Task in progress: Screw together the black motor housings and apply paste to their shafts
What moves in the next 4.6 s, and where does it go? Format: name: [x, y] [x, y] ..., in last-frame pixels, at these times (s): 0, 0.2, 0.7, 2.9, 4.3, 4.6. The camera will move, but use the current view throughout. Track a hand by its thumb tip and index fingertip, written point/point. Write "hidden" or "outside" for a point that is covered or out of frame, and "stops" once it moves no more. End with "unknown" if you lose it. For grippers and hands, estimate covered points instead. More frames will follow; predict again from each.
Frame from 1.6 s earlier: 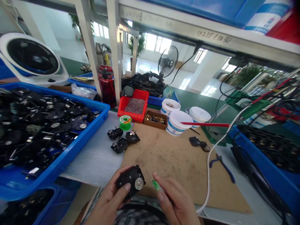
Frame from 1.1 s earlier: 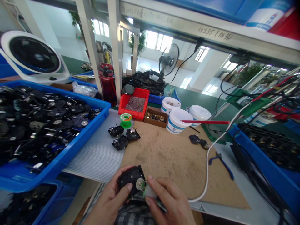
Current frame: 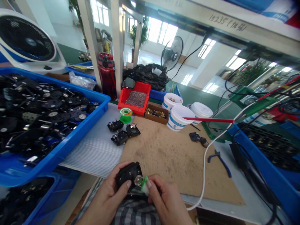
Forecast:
black motor housing: [129, 176] [129, 175] [121, 170] hidden hidden hidden
black motor housing: [133, 131] [133, 131] [133, 131] [121, 184] [119, 181] [119, 181]
green-tipped connector with white cable: [145, 184] [145, 183] [137, 175] [138, 189] [135, 184] [132, 185]
left hand: [130, 178]/[131, 165] [130, 177]/[131, 164] [123, 170]/[123, 159] [118, 187]/[122, 170] [116, 182]/[120, 166] [116, 181]/[120, 165]
right hand: [147, 180]/[143, 192] [147, 179]/[143, 190] [139, 171]/[135, 181] [142, 195]/[135, 177] [137, 186]/[132, 184] [133, 181]/[132, 195]

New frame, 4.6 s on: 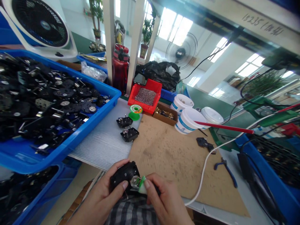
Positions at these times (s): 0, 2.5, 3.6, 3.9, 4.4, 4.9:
black motor housing: [130, 134] [119, 200] [115, 179] [116, 175] [141, 148] [141, 148]
black motor housing: [125, 122] [125, 122] [125, 122] [125, 122] [125, 121] [117, 148]
green-tipped connector with white cable: [143, 184] hidden [133, 187] [139, 180] [142, 183] [145, 187]
left hand: [128, 179]/[129, 162] [121, 212]/[134, 180] [117, 178]/[117, 165] [119, 171]/[120, 159] [132, 126]/[131, 116] [114, 137]/[117, 137]

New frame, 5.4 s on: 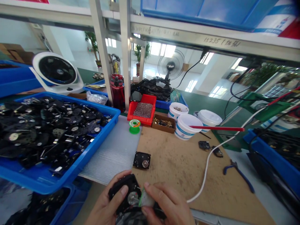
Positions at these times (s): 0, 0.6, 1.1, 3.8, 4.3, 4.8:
black motor housing: [142, 161] [142, 161] [142, 161] hidden [144, 162] [142, 170]
green-tipped connector with white cable: [146, 199] [143, 201] [142, 199] hidden [151, 160] [159, 195]
left hand: [128, 183]/[131, 174] [125, 189]/[126, 176] [123, 190]/[124, 176] outside [123, 206]/[128, 180] unknown
right hand: [150, 205]/[145, 187] [144, 209]/[140, 191] [141, 206]/[137, 189] unknown

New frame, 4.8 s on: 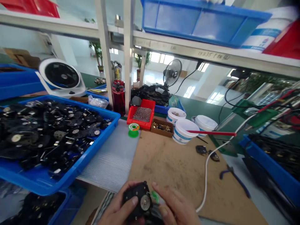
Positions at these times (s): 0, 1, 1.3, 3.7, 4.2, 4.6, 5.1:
black motor housing: [139, 174] [136, 198] [136, 197] hidden hidden [152, 165] [154, 168]
green-tipped connector with white cable: [157, 198] [155, 207] [155, 207] [176, 163] stops
black electric screwdriver: [262, 180] [262, 180] [262, 180] outside outside [273, 174] [189, 144]
green solder spool: [134, 130] [134, 130] [134, 130] hidden hidden [154, 179] [149, 174]
right hand: [156, 208]/[150, 189] [158, 215]/[153, 196] [157, 213]/[153, 195] [268, 188]/[274, 185] [290, 184]/[297, 181] unknown

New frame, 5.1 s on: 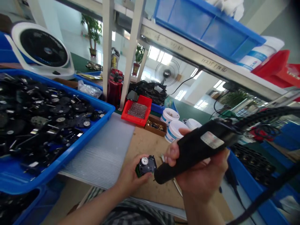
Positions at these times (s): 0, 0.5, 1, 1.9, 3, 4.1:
black electric screwdriver: [199, 146] [155, 134] [149, 138] [162, 136] [179, 133] [190, 142]
right hand: [229, 146]/[183, 131] [154, 135]/[155, 125] [140, 145]/[147, 137] [147, 142]/[152, 133] [170, 133]/[173, 130] [181, 142]/[181, 137]

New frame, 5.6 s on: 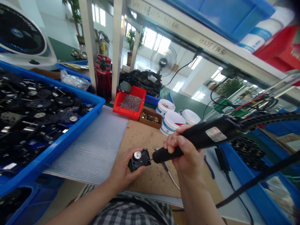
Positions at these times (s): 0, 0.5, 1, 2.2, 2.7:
black motor housing: [140, 159] [144, 140] [147, 126] [132, 141] [142, 147]
green-tipped connector with white cable: [165, 166] [165, 166] [165, 166] [181, 149] [191, 149]
black electric screwdriver: [199, 137] [271, 180] [251, 178] [278, 193] [278, 193]
green solder spool: [131, 167] [140, 149] [146, 135] [145, 130] [145, 130]
right hand: [178, 137]/[180, 133] [265, 162]/[250, 161] [238, 173]/[243, 178] [182, 158]/[177, 153] [177, 157]/[176, 148]

